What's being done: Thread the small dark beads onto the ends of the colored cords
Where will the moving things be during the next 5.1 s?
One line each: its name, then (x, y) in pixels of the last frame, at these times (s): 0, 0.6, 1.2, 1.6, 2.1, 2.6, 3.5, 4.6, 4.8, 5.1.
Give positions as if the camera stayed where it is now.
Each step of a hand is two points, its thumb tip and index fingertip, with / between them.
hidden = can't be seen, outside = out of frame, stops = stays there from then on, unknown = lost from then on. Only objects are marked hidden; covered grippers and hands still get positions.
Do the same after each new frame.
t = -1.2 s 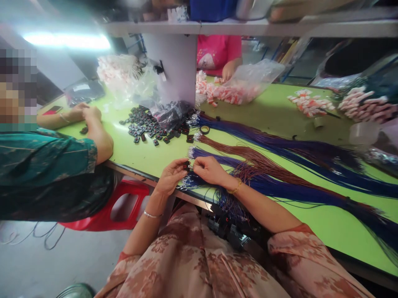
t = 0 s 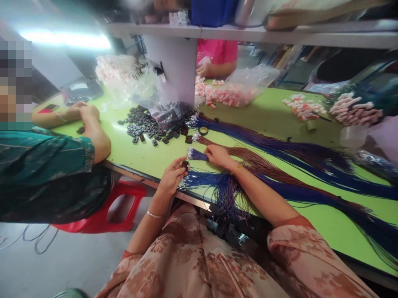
small dark rectangular bead: (185, 164) (186, 164) (187, 165) (188, 167) (192, 166) (195, 165) (194, 164) (195, 166) hidden hidden
left hand: (187, 169)/(186, 158) (186, 164)/(185, 159) (186, 164)/(186, 160) (188, 166)/(187, 162) (194, 165)/(191, 162) (195, 164)/(194, 161) (193, 163)/(192, 160) (196, 165)/(193, 162) (218, 192)/(222, 186) (244, 242)/(257, 237)
right hand: (207, 153)/(207, 155) (195, 152)/(195, 154) (194, 167)/(196, 168) (193, 169)/(193, 171) (196, 168)/(197, 169) (214, 141)/(214, 144) (199, 160)/(201, 162) (200, 166)/(201, 168) (203, 159)/(202, 162) (198, 174)/(198, 174)

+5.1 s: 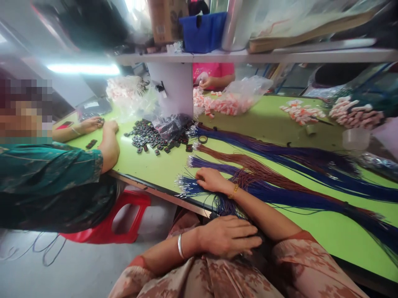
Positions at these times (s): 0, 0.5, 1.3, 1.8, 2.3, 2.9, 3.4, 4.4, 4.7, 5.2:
small dark rectangular bead: hidden hidden (178, 170) (186, 174) (188, 175) (188, 176) (188, 176) (189, 174) (190, 175) (192, 172)
left hand: (245, 251)/(258, 245) (159, 158)/(162, 155) (178, 168)/(179, 165) (187, 174)/(186, 168) (190, 175)/(187, 172) (190, 177)/(188, 174) (188, 175)/(187, 172) (189, 172)/(190, 170) (189, 173)/(189, 171) (192, 171)/(190, 170)
right hand: (199, 181)/(199, 181) (200, 180)/(199, 180) (193, 175)/(193, 177) (194, 176)/(198, 180) (192, 180)/(195, 182) (200, 167)/(200, 170) (208, 158)/(208, 159) (197, 176)/(196, 175) stops

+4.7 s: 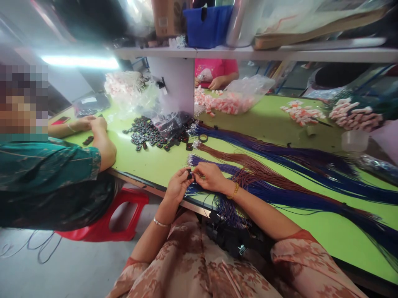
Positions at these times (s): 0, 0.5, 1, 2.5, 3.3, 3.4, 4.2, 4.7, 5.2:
left hand: (188, 172)/(189, 170) (192, 170)/(189, 169) (194, 170)/(192, 170) (197, 169)/(195, 168) (195, 169)/(194, 168) (196, 169)/(195, 168) (218, 196)/(222, 190) (203, 169)/(210, 162) (182, 153)/(184, 151)
right hand: (196, 175)/(196, 176) (196, 174)/(196, 175) (198, 175)/(199, 177) (198, 149)/(198, 151) (201, 172)/(201, 173) (201, 173)/(200, 173) (204, 165)/(204, 169) unknown

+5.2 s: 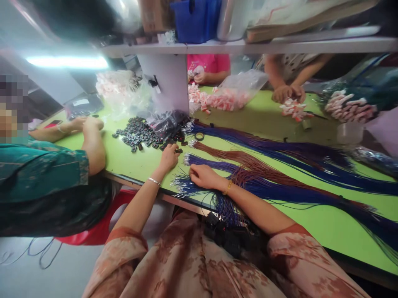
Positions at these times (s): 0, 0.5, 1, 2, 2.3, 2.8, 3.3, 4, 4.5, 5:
small dark rectangular bead: (178, 151) (169, 156) (181, 169) (183, 171) (185, 176) (182, 171) (183, 170) (185, 170) (186, 171) (189, 171)
left hand: (179, 153)/(180, 151) (170, 160)/(171, 156) (179, 168)/(179, 161) (184, 169)/(182, 167) (186, 174)/(183, 171) (182, 170)/(180, 166) (183, 169)/(182, 166) (184, 169)/(184, 164) (186, 171)/(184, 166) (190, 169)/(187, 167)
right hand: (194, 176)/(193, 177) (187, 171)/(187, 172) (190, 171)/(191, 173) (189, 174)/(190, 178) (189, 174)/(191, 178) (202, 158)/(203, 160) (199, 156)/(199, 157) (191, 171)/(195, 174) (191, 172)/(194, 174) (194, 173)/(194, 174)

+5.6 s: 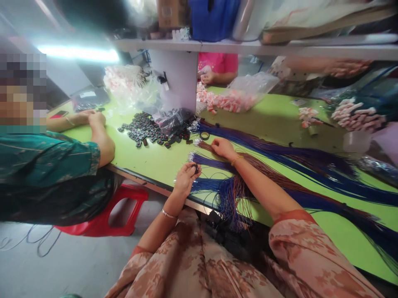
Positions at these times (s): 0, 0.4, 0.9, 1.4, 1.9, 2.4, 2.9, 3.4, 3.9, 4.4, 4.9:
small dark rectangular bead: hidden hidden hidden hidden hidden (190, 141) (190, 140) (177, 150) (182, 169) (184, 171) (186, 172)
left hand: (196, 167)/(194, 165) (197, 167)/(194, 165) (195, 167)/(193, 165) (194, 168)/(193, 165) (198, 169)/(195, 167) (230, 221)/(239, 215) (188, 143)/(192, 139) (179, 152)/(178, 147) (182, 171)/(182, 165) (185, 172)/(184, 167) (188, 174)/(185, 168)
right hand: (213, 145)/(213, 147) (208, 142)/(208, 144) (200, 160)/(201, 162) (200, 167)/(205, 171) (201, 170)/(203, 173) (200, 172)/(202, 175) (198, 177)/(198, 179) (196, 175)/(196, 178) (191, 173)/(193, 176) stops

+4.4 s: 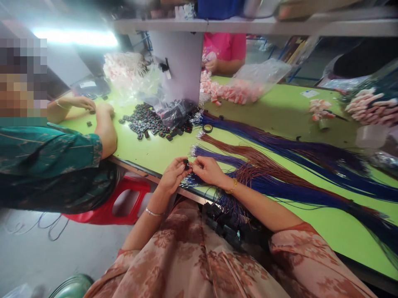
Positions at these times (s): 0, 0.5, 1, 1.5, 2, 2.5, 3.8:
small dark rectangular bead: (186, 164) (188, 166) (189, 167) (189, 168) (192, 167) (193, 165) (196, 162)
thin brown cord: hidden hidden hidden hidden (252, 155) (252, 155) (255, 162)
left hand: (186, 165)/(186, 160) (190, 168)/(187, 162) (192, 168)/(187, 164) (190, 169)/(187, 164) (193, 167)/(190, 163) (193, 163)/(191, 161) (195, 161)/(193, 158)
right hand: (194, 166)/(197, 171) (193, 168)/(196, 171) (193, 170)/(194, 172) (210, 157)/(210, 158) (204, 145)/(204, 146) (204, 144)/(204, 146) (201, 161)/(204, 166)

